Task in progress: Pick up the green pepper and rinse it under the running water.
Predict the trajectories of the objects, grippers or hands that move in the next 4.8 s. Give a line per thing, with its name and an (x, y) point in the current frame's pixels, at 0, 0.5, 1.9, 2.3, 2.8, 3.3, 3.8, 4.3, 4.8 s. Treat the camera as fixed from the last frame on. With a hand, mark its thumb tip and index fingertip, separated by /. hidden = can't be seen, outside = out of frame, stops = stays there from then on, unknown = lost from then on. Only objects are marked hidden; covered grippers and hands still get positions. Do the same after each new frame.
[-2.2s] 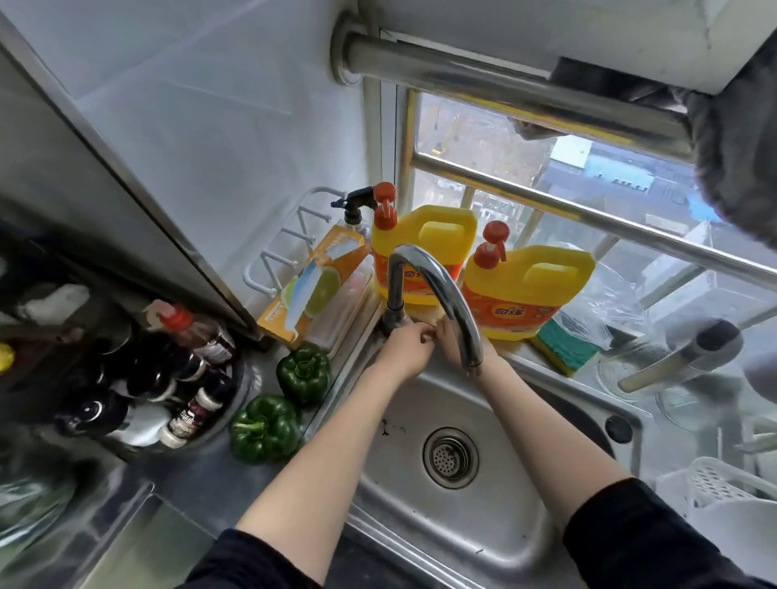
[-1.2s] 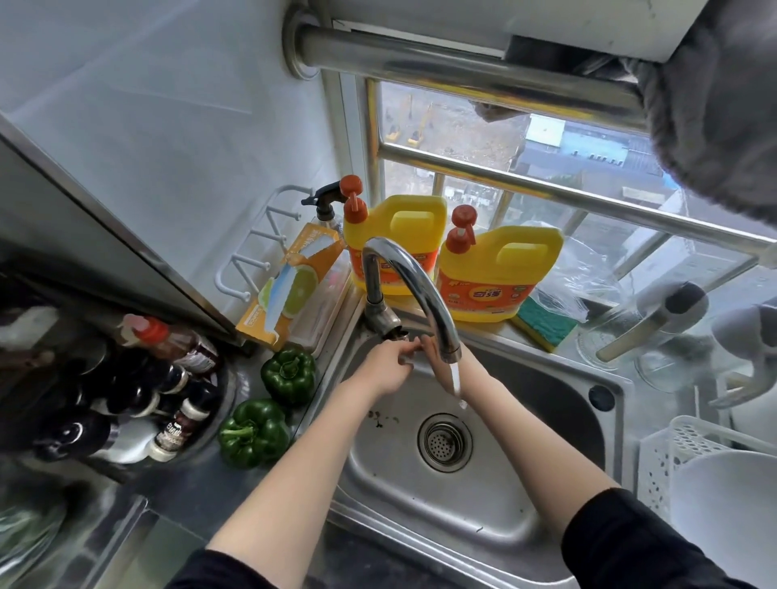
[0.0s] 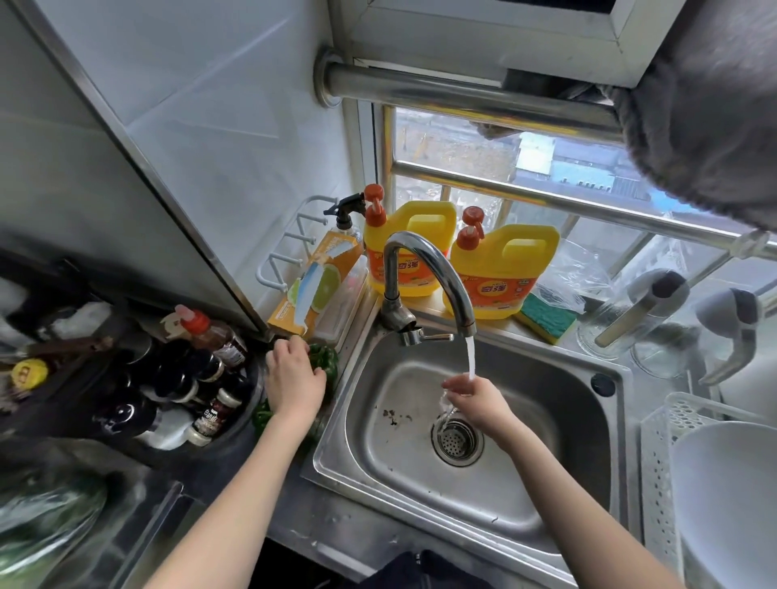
green bell pepper: (317, 364) (315, 362) (462, 387) (456, 386) (480, 413) (467, 453) (468, 444) stops
green bell pepper: (270, 418) (270, 418) (270, 418) (300, 407) (430, 405) (444, 431) (446, 427) (480, 396) (474, 410)
left hand: (319, 369)/(303, 352) (343, 376)/(294, 348) (345, 370)/(328, 350) (328, 429)/(296, 384) (461, 418)/(432, 386) (444, 457)/(443, 420) (439, 455)/(443, 409) (491, 389)/(473, 381) (470, 376)/(483, 407)
right hand: (448, 395)/(442, 389) (475, 407)/(460, 404) (473, 368)/(467, 371) (469, 363)/(464, 371) (486, 398)/(487, 400) (467, 443)/(477, 442) (491, 444)/(481, 434) (492, 378)/(482, 375) (503, 385)/(494, 390)

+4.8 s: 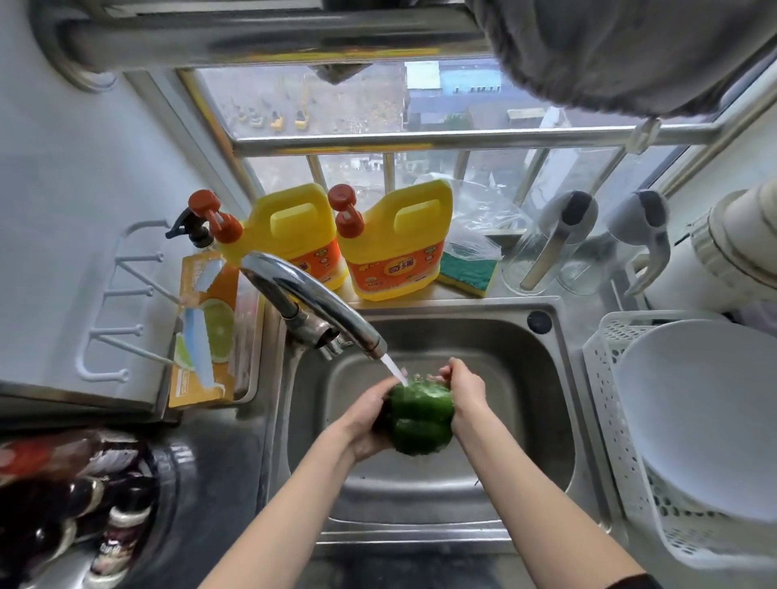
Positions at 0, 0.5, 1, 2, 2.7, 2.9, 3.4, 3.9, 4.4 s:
green bell pepper: (419, 415) (420, 386) (407, 385) (405, 399) (413, 397) (400, 389) (407, 401) (414, 397) (412, 393)
left hand: (407, 372)/(431, 396) (408, 383)/(424, 392) (387, 373)/(408, 371) (390, 359)/(423, 370) (423, 377)/(411, 368) (389, 368)/(387, 364) (415, 381)/(405, 374) (424, 379)/(414, 371) (434, 386)/(399, 363)
right hand: (444, 364)/(436, 375) (435, 351)/(423, 357) (429, 338)/(415, 353) (436, 332)/(419, 366) (454, 360)/(431, 378) (391, 375)/(414, 372) (412, 389)/(409, 385) (407, 404)/(412, 365) (455, 395)/(437, 390)

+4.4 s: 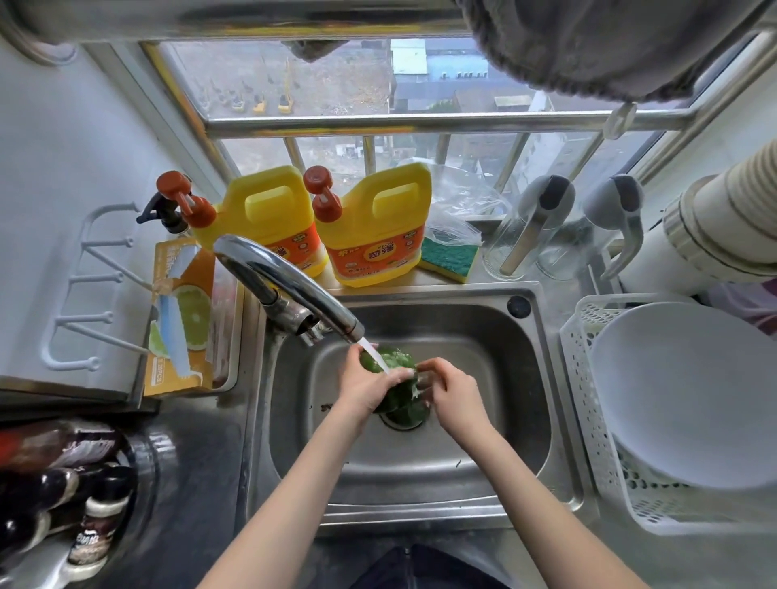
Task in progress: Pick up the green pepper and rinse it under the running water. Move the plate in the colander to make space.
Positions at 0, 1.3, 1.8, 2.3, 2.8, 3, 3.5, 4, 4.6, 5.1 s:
green bell pepper: (392, 378) (396, 355) (400, 352) (399, 356) (409, 353) (424, 351) (417, 351) (420, 346) (429, 346) (394, 370)
white round plate: (692, 395) (702, 391) (701, 379) (772, 397) outside outside outside outside outside (665, 399)
left hand: (415, 370)/(380, 348) (424, 367)/(405, 323) (432, 367)/(410, 318) (427, 368)/(409, 324) (442, 364)/(419, 321) (455, 348)/(430, 315) (448, 333)/(419, 313) (434, 304)/(407, 303) (442, 305)/(416, 311) (411, 333)/(393, 334)
right hand: (436, 379)/(418, 374) (675, 433)/(665, 450) (656, 416)/(658, 428) (748, 454)/(774, 452) outside outside outside outside outside (663, 447)/(688, 438)

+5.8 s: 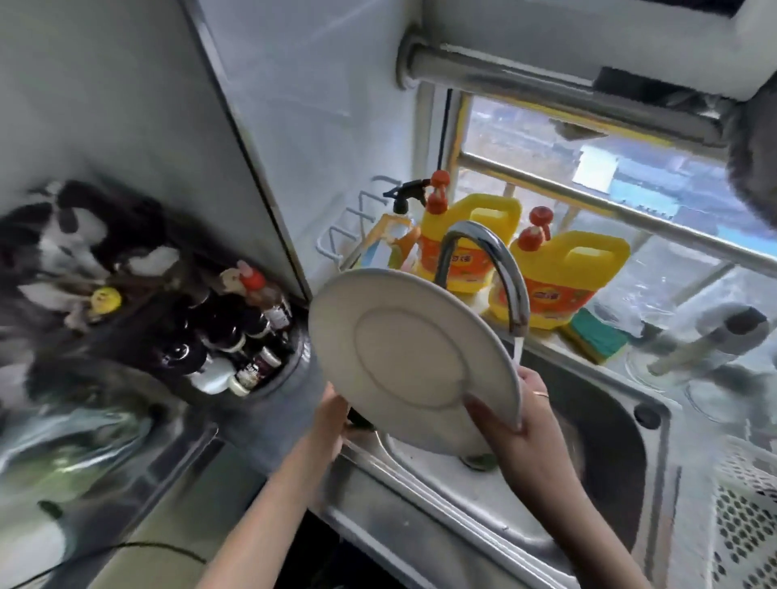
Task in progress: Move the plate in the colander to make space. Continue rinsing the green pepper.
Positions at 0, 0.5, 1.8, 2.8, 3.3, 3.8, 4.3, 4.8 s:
green bell pepper: (358, 415) (282, 423) outside (28, 299) (240, 318) (466, 390) (507, 383) (498, 388)
white round plate: (413, 361) (240, 290) outside outside outside hidden hidden hidden
left hand: (364, 382)/(363, 380) (288, 392)/(273, 396) outside outside/(41, 286) (231, 274)/(255, 299) (474, 362)/(461, 363) (515, 351)/(509, 372) (499, 353)/(498, 370)
right hand: (470, 396)/(458, 381) (300, 316)/(299, 303) (2, 260)/(40, 248) (30, 231)/(36, 197) (253, 271)/(230, 274) (474, 361)/(466, 362) (498, 373)/(503, 355) (518, 364)/(510, 359)

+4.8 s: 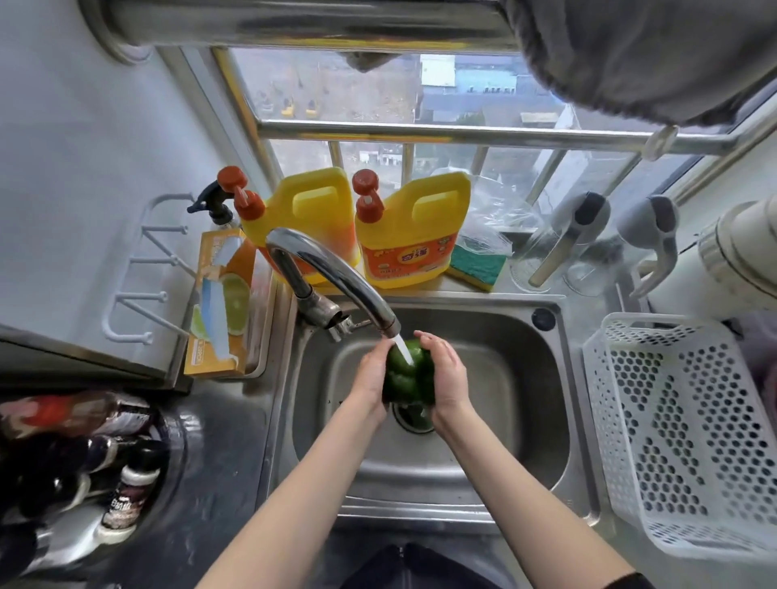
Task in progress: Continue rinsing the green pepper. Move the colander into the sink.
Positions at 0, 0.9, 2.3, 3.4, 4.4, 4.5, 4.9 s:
green bell pepper: (409, 372) (410, 375) (430, 382) (396, 377) (404, 361) (408, 361) (430, 357)
white rectangular plastic colander: (687, 427) (687, 427) (687, 427) (506, 402) (515, 397) (542, 393) (606, 395)
left hand: (396, 335)/(405, 348) (413, 384)/(412, 350) (416, 352)/(427, 363) (386, 349)/(392, 357) (390, 335)/(404, 345) (393, 336)/(409, 344) (422, 331)/(429, 344)
right hand: (417, 342)/(409, 337) (405, 366)/(404, 346) (458, 363)/(449, 347) (444, 419)/(447, 380) (446, 403)/(445, 404) (469, 395)/(467, 389) (527, 399)/(547, 373)

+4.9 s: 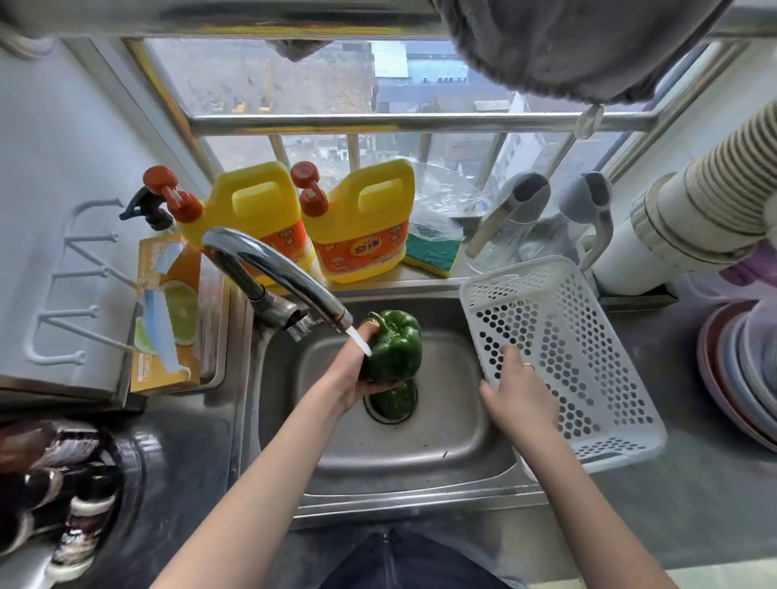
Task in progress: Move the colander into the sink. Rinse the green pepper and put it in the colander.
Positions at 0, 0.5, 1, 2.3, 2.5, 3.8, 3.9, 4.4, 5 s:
green bell pepper: (391, 347) (392, 343) (401, 344) (354, 366) (364, 357) (370, 350) (366, 350) (360, 376) (343, 392)
white rectangular plastic colander: (560, 366) (570, 358) (579, 347) stops
left hand: (381, 321)/(389, 334) (382, 321)/(391, 331) (390, 327)/(395, 327) (346, 334)/(367, 343) (363, 336)/(360, 322) (350, 339)/(354, 327) (343, 331)/(360, 332) (348, 335)/(355, 341) (360, 377)/(332, 371)
right hand: (487, 377)/(505, 351) (530, 380)/(518, 379) (499, 367)/(491, 339) (346, 339)/(353, 317) (361, 325)/(359, 334) (387, 344)/(375, 351) (392, 336)/(384, 353) (376, 335)/(388, 349) (387, 403)/(391, 352)

